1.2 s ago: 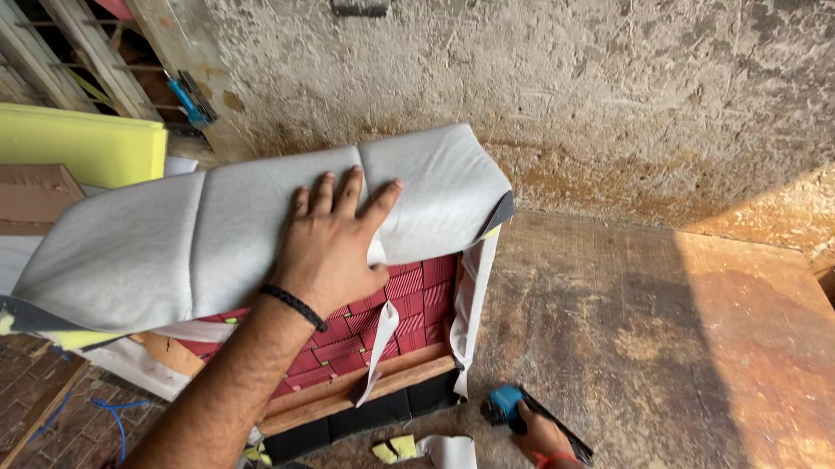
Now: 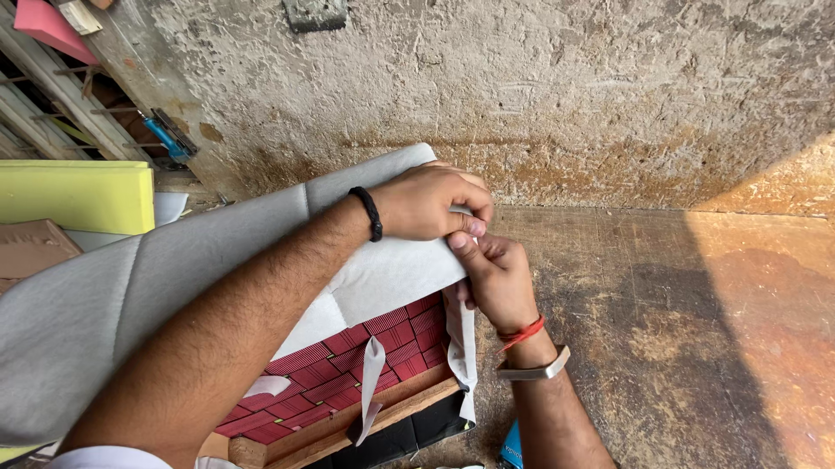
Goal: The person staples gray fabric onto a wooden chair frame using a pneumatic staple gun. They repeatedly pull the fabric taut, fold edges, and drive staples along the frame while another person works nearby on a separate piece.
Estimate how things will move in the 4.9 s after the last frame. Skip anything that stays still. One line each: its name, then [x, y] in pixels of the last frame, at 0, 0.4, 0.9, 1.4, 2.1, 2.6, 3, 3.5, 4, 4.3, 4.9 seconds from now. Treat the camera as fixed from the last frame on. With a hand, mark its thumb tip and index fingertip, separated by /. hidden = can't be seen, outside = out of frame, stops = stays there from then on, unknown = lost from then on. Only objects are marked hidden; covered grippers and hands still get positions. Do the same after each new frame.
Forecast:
blue pneumatic staple gun: [513, 447] [513, 447] [513, 447] [513, 447] [532, 370] [514, 314] [510, 312] [439, 332] [402, 341] [451, 351] [405, 405]
gray upholstery fabric cover: [241, 267] [262, 280] [240, 268] [224, 276] [227, 282] [224, 268] [232, 282] [223, 271] [230, 269] [233, 266] [264, 244]
left hand: [481, 218]/[478, 216] [414, 156]/[427, 143] [505, 259]/[534, 202] [465, 249]/[466, 181] [464, 265]/[464, 189] [449, 263]/[462, 183] [415, 276]/[442, 172] [403, 244]/[427, 178] [400, 211]/[429, 178] [361, 248]/[366, 185] [19, 386]/[7, 348]
right hand: [461, 242]/[456, 272] [476, 253]/[461, 282] [493, 270]/[474, 282] [487, 348]/[489, 348] [517, 390]/[515, 381] [495, 330]/[494, 302] [492, 326]/[489, 306] [446, 336]/[451, 315] [415, 351]/[425, 345] [458, 377]/[461, 359] [427, 415]/[433, 395]

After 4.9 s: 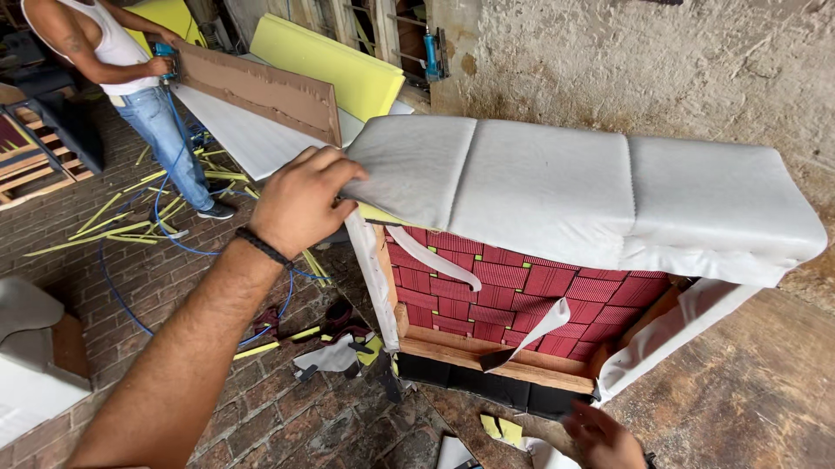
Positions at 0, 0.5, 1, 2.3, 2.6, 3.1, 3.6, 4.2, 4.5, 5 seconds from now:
blue pneumatic staple gun: [646, 408] [595, 428] [595, 428] [595, 428] outside [315, 262] [304, 262] [371, 341] [227, 318] [34, 275]
gray upholstery fabric cover: [555, 193] [578, 220] [581, 237] [569, 202] [570, 196] [582, 202] [583, 207] stops
left hand: [347, 207]/[357, 177] [378, 213]/[374, 215] [501, 192]/[534, 159] [451, 249]/[510, 165] [450, 246]/[509, 161] [452, 237]/[509, 163] [452, 243]/[510, 173] [447, 266]/[467, 202] [385, 385]/[376, 316] [298, 378]/[296, 328]
right hand: [564, 418]/[570, 405] [483, 217]/[478, 228] [467, 261]/[480, 241] [582, 451]/[617, 450] outside [488, 370]/[502, 344] [497, 361]/[510, 355] [519, 411]/[506, 354] [429, 397]/[417, 358] [327, 368]/[333, 359]

